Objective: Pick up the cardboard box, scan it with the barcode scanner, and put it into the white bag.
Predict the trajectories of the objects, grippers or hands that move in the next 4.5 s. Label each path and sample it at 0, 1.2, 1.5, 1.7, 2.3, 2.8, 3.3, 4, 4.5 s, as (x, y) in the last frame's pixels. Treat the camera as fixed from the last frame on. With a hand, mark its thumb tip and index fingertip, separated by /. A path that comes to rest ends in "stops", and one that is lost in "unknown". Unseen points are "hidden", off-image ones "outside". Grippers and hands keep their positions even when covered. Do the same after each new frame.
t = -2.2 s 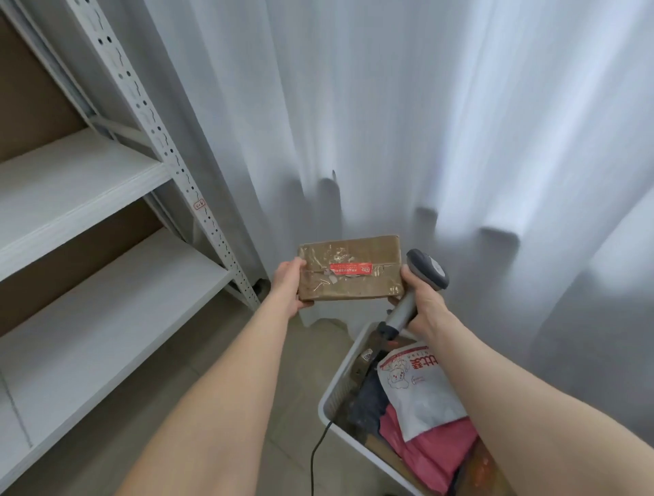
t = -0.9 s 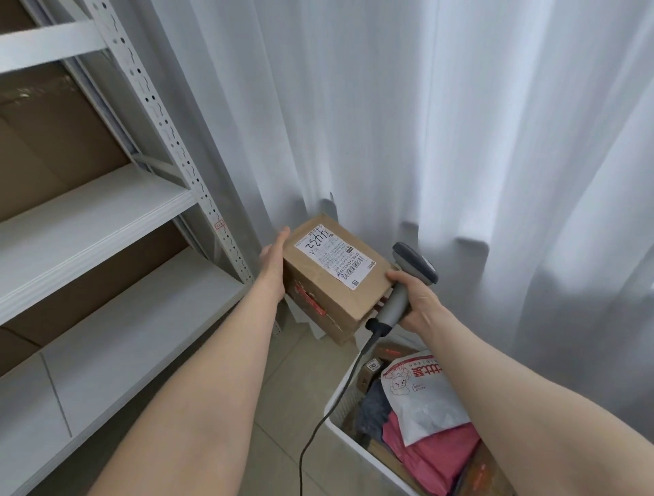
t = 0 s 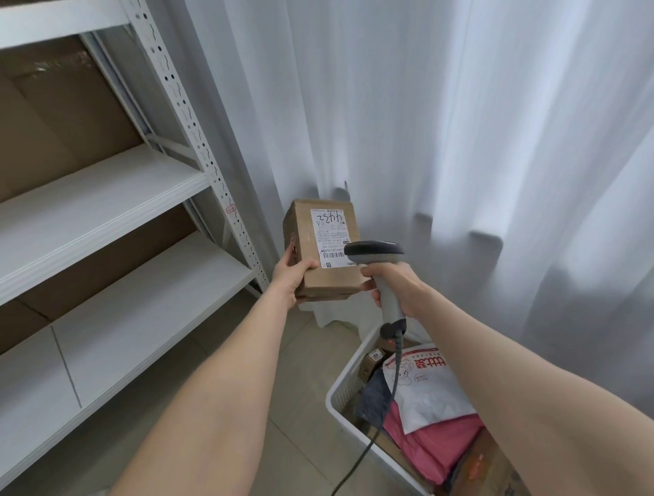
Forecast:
cardboard box with red tape and white label: (323, 248) (290, 260) (234, 283) (165, 325) outside outside outside outside outside
gray corded barcode scanner: (380, 268) (360, 264) (317, 280) (250, 307) (24, 491) outside outside outside outside
left hand: (319, 263)/(299, 243) (294, 266)/(276, 249) (244, 289)/(235, 285) (182, 326)/(169, 326) outside outside outside outside outside
right hand: (363, 273)/(363, 273) (338, 270)/(342, 272) (298, 286)/(305, 283) (230, 319)/(238, 314) outside outside outside outside outside

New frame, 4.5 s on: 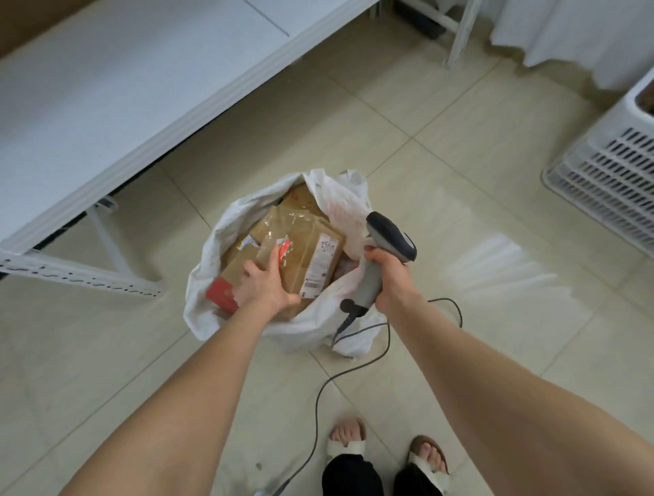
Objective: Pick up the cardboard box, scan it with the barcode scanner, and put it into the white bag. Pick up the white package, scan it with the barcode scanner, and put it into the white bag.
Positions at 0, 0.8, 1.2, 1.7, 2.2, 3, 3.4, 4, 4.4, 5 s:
cardboard box with red tape and white label: (302, 256) (347, 264) (347, 273) (363, 248) hidden hidden hidden hidden hidden hidden
gray corded barcode scanner: (382, 254) (390, 250) (396, 248) (590, 94) outside outside outside outside outside hidden
large white woven bag: (281, 264) (301, 269) (300, 265) (430, 146) stops
left hand: (300, 301)/(277, 244) (333, 302)/(332, 266) (334, 276)/(327, 267) (388, 79)/(386, 77) outside outside outside outside outside unknown
right hand: (363, 258)/(363, 251) (370, 255)/(371, 251) (374, 255)/(384, 245) (525, 121)/(549, 100) outside outside outside outside outside outside

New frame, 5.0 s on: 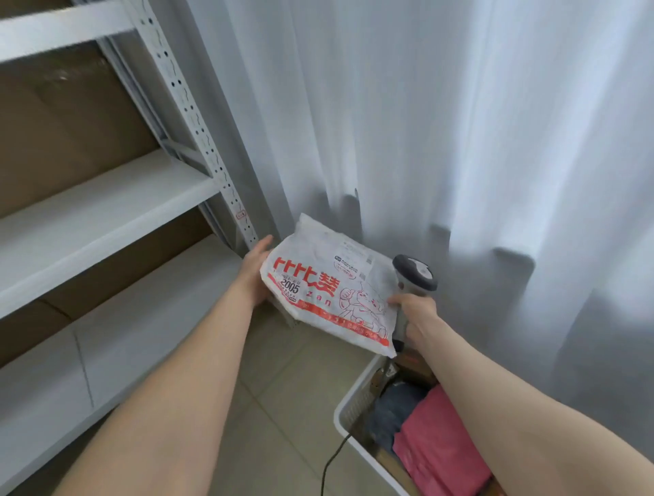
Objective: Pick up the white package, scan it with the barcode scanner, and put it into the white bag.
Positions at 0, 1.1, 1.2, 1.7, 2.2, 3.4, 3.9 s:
gray corded barcode scanner: (413, 286) (398, 259) (399, 259) (402, 256) (417, 251) (368, 282) (368, 282)
white package with red print: (332, 283) (326, 279) (327, 279) (328, 273) (334, 257) (314, 267) (315, 274)
left hand: (280, 240)/(289, 244) (304, 252)/(285, 256) (304, 255)/(288, 255) (300, 257)/(291, 256) (299, 273)/(293, 273) (312, 282)/(302, 263) (308, 282)/(303, 264)
right hand: (385, 307)/(394, 299) (381, 282)/(386, 270) (382, 282)/(387, 271) (382, 276)/(390, 267) (392, 271)/(400, 264) (351, 290)/(352, 294) (351, 290)/(351, 297)

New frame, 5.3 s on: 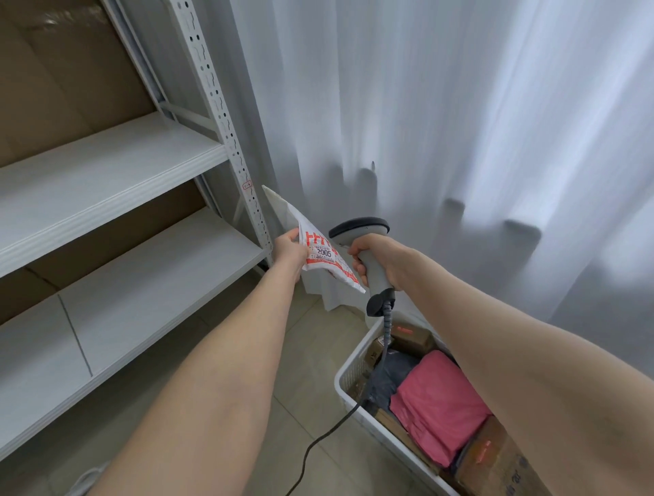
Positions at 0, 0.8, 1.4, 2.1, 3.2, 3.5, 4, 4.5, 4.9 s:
gray corded barcode scanner: (366, 246) (225, 359) outside outside outside outside outside outside outside
white package with red print: (315, 243) (151, 416) outside outside outside outside outside outside outside
large white woven bag: (87, 483) (87, 483) (87, 483) (87, 483) (87, 483) outside outside outside outside
left hand: (305, 247)/(302, 230) (134, 385)/(127, 390) outside outside outside outside outside outside outside
right hand: (350, 254)/(351, 260) (201, 380)/(209, 375) outside outside outside outside outside outside outside

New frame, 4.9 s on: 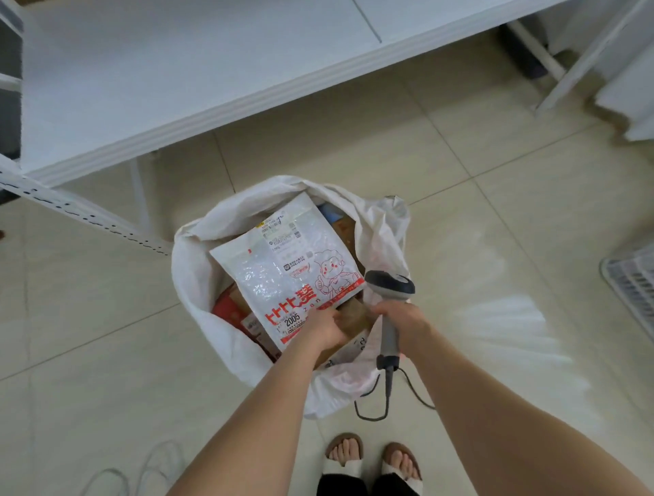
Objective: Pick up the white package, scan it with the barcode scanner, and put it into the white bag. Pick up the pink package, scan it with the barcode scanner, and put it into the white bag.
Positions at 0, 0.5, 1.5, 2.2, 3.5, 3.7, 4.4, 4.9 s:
cardboard box with red tape and white label: (350, 323) (348, 274) (438, 328) hidden hidden hidden hidden hidden
gray corded barcode scanner: (389, 299) (399, 232) outside hidden outside outside outside hidden
large white woven bag: (291, 291) (278, 265) (251, 218) stops
left hand: (350, 335)/(345, 316) (327, 296)/(333, 259) (479, 76)/(480, 73) outside outside outside outside unknown
right hand: (367, 311)/(379, 311) (376, 251)/(379, 238) outside unknown

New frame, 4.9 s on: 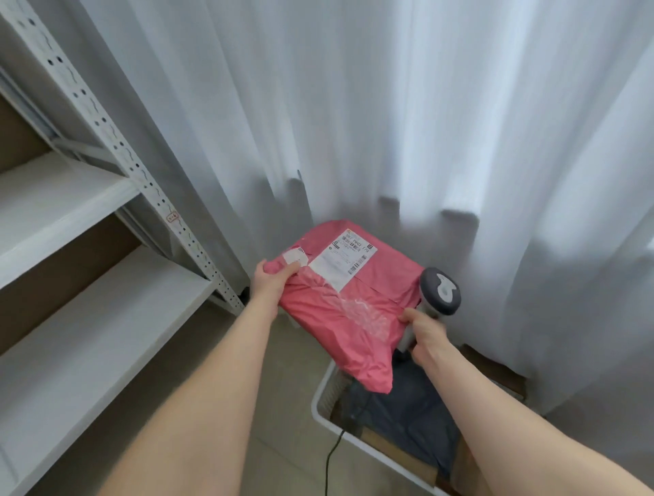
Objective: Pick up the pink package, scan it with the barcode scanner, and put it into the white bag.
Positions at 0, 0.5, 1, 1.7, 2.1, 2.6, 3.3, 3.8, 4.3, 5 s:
gray corded barcode scanner: (433, 301) (399, 272) (356, 246) (337, 245) (329, 245) (315, 252) (296, 286) (192, 393) outside outside
pink package: (347, 297) (308, 283) (329, 266) (322, 271) (321, 274) (313, 279) (297, 309) (196, 420) outside outside
left hand: (298, 262)/(269, 263) (284, 280)/(272, 270) (295, 275)/(287, 257) (287, 281)/(285, 265) (285, 283)/(284, 268) (277, 287)/(278, 272) (259, 322)/(258, 303) (158, 434)/(153, 412) outside outside
right hand: (398, 321)/(406, 314) (376, 296)/(384, 281) (334, 252)/(336, 255) (320, 260)/(321, 264) (312, 263)/(314, 266) (297, 267)/(298, 271) (278, 305)/(280, 310) (165, 419)/(171, 413) outside outside

